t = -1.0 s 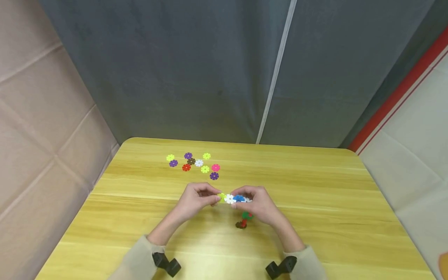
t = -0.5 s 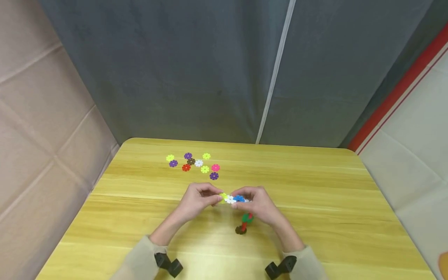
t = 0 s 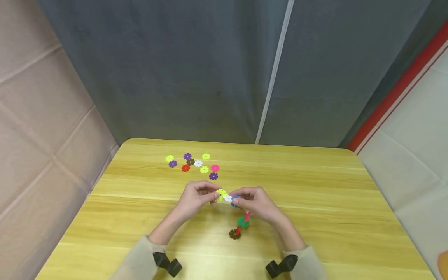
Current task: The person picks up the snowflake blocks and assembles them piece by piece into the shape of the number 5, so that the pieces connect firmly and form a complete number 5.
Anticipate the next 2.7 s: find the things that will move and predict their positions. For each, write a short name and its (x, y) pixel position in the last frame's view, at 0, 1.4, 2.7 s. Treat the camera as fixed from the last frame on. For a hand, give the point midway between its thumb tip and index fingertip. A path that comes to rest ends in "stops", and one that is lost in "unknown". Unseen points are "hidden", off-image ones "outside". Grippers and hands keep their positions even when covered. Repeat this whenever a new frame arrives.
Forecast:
multicolored snowflake block assembly: (240, 213) (225, 211) (229, 212)
left hand: (219, 194) (223, 196) (211, 177)

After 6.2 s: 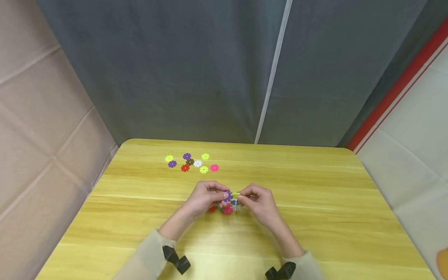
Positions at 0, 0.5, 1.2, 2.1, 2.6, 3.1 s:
left hand: (228, 195) (229, 195) (227, 193) (226, 191) (224, 190) (195, 176)

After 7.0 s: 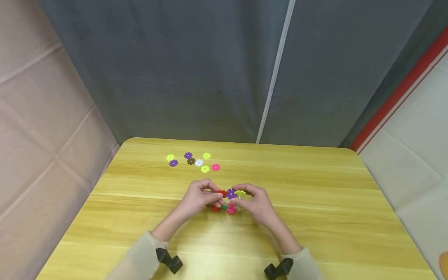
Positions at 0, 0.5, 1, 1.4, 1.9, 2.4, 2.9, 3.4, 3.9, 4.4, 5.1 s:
multicolored snowflake block assembly: (232, 208) (232, 210) (232, 211) (232, 212) (231, 213) (232, 213) (232, 213) (233, 213) (232, 213) (234, 216) (236, 220)

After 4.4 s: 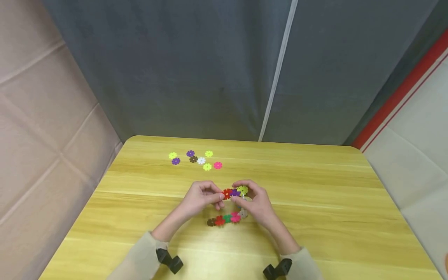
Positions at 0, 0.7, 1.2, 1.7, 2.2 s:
multicolored snowflake block assembly: (236, 215) (238, 219) (239, 221) stops
left hand: (223, 198) (225, 197) (225, 198) (218, 193) (203, 173)

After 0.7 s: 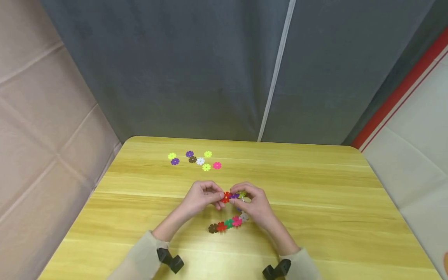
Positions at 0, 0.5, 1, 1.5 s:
left hand: (224, 197) (224, 198) (217, 193) (202, 173)

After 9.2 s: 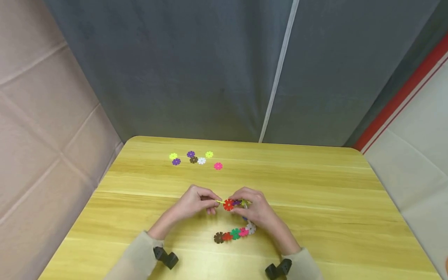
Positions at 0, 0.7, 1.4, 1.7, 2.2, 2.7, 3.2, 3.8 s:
multicolored snowflake block assembly: (244, 229) (247, 233) (249, 235) (249, 232) (241, 206) (241, 202) (243, 198) (243, 195)
purple snowflake block: (237, 202) (235, 206) (236, 209) (235, 203) (229, 185) (231, 186) (234, 187) (234, 188)
red snowflake block: (229, 205) (228, 209) (228, 212) (228, 206) (224, 191) (226, 192) (229, 195) (230, 194)
yellow snowflake block: (221, 202) (221, 205) (222, 210) (221, 203) (217, 190) (220, 193) (225, 196) (226, 199)
left hand: (220, 205) (219, 209) (220, 215) (219, 208) (215, 197) (218, 200) (222, 202) (223, 205)
right hand: (230, 208) (229, 212) (228, 216) (227, 210) (230, 196) (228, 198) stops

